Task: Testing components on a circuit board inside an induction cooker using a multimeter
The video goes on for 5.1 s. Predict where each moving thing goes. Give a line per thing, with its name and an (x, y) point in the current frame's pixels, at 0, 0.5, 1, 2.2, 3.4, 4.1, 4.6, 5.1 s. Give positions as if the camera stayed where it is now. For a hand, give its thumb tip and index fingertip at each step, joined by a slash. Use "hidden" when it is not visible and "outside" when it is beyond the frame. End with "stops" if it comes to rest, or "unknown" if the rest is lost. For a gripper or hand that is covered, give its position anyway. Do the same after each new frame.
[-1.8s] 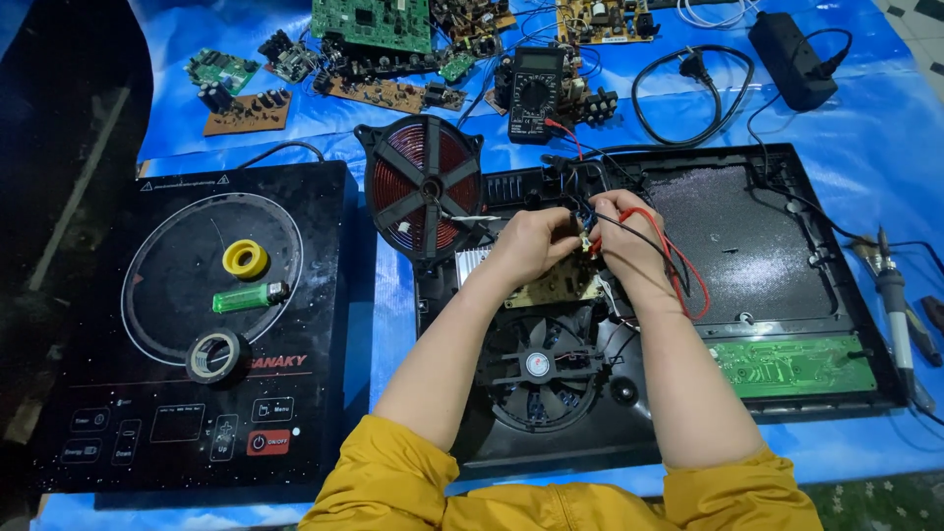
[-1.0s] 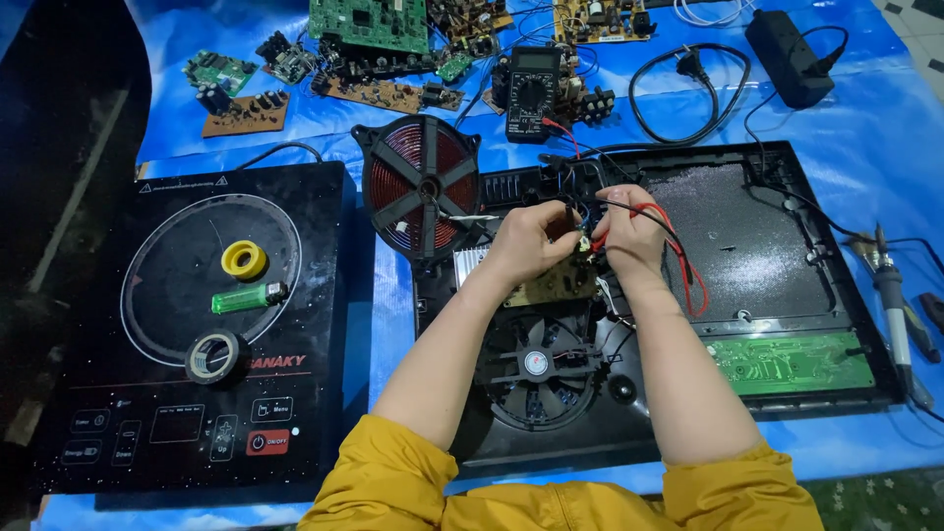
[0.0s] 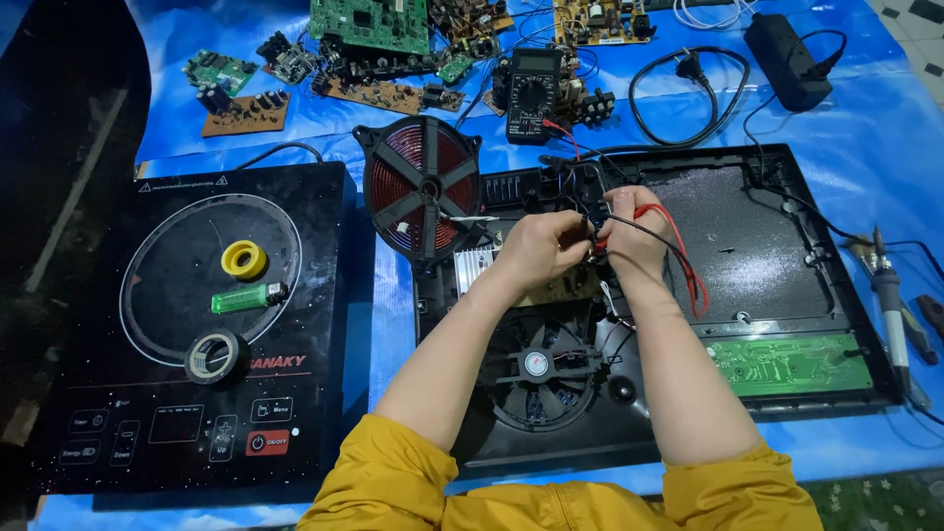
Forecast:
red multimeter probe: (614, 233) (612, 233) (614, 232) (624, 219) (610, 229) (620, 216) stops
black multimeter probe: (587, 220) (585, 219) (587, 222) (587, 218) (582, 213) (581, 210) (586, 228) (589, 244)
left hand: (588, 241)/(587, 231) (588, 241)/(588, 229) (590, 242)/(587, 231) (590, 242)/(590, 230) (581, 234)/(583, 221) (579, 233)/(582, 220) (590, 245)/(585, 236) (589, 260)/(590, 252)
right hand: (622, 190)/(603, 197) (612, 192)/(595, 201) (616, 192)/(597, 201) (612, 194)/(594, 202) (606, 195)/(592, 204) (595, 199)/(588, 208) (605, 196)/(591, 202) (605, 197)/(594, 204)

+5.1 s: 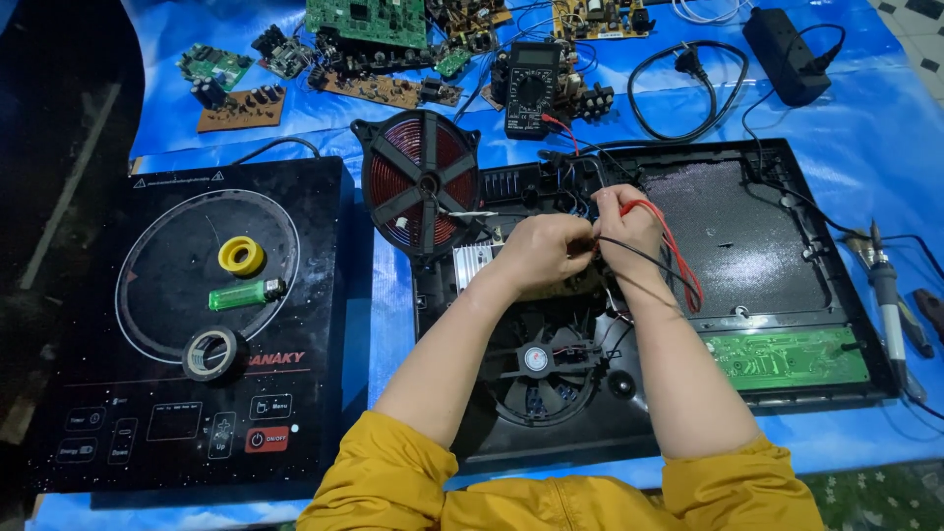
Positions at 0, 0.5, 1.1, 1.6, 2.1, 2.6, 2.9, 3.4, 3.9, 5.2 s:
red multimeter probe: (622, 211) (619, 211) (620, 208) (621, 209) (618, 218) (624, 263) (634, 252) (626, 257) stops
black multimeter probe: (588, 239) (586, 239) (580, 210) (580, 208) (597, 206) (603, 231) (603, 234) (605, 229) (603, 229) hidden
left hand: (589, 254)/(590, 247) (589, 256)/(594, 244) (581, 239)/(583, 223) (579, 237)/(580, 226) (591, 238)/(593, 224) (591, 238)/(595, 222) (598, 253)/(601, 235) (588, 257)/(587, 244) (586, 257)/(581, 247) (581, 251)/(577, 241)
right hand: (605, 192)/(593, 199) (598, 195)/(589, 199) (597, 194)/(589, 202) (595, 195)/(585, 202) (622, 177)/(607, 187) (615, 232)/(611, 227) (615, 231)/(610, 230) (609, 232)/(606, 230) (604, 233)/(600, 231) (585, 244)/(590, 236)

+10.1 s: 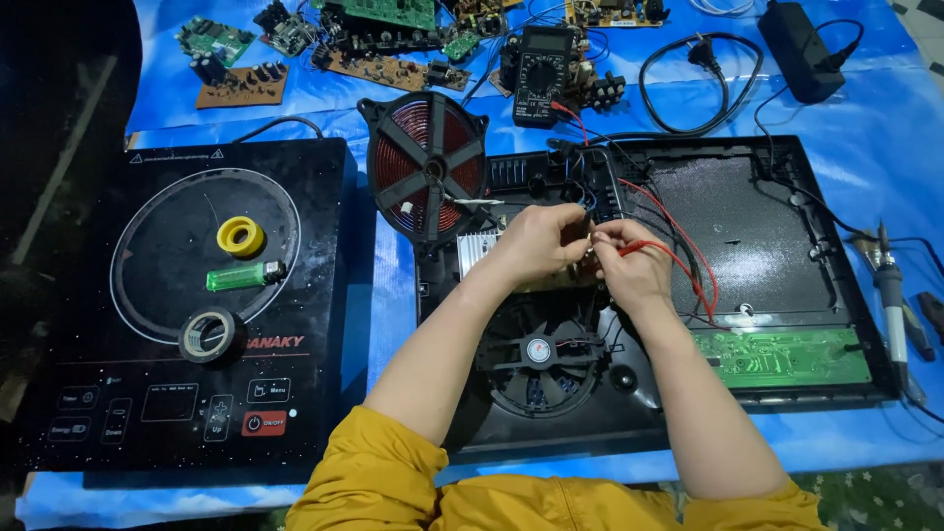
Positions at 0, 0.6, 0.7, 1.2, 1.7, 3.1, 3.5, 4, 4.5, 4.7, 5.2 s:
left hand: (587, 244)/(587, 228) (589, 246)/(589, 231) (588, 245)/(588, 231) (591, 249)/(590, 237) (584, 242)/(574, 237) (577, 247)/(566, 240) stops
right hand: (598, 239)/(593, 233) (600, 244)/(592, 232) (600, 243)/(592, 233) (602, 241)/(593, 235) (599, 236)/(593, 231) (587, 240)/(585, 232) (587, 242)/(582, 236) (585, 241)/(583, 233) (587, 252)/(583, 229) stops

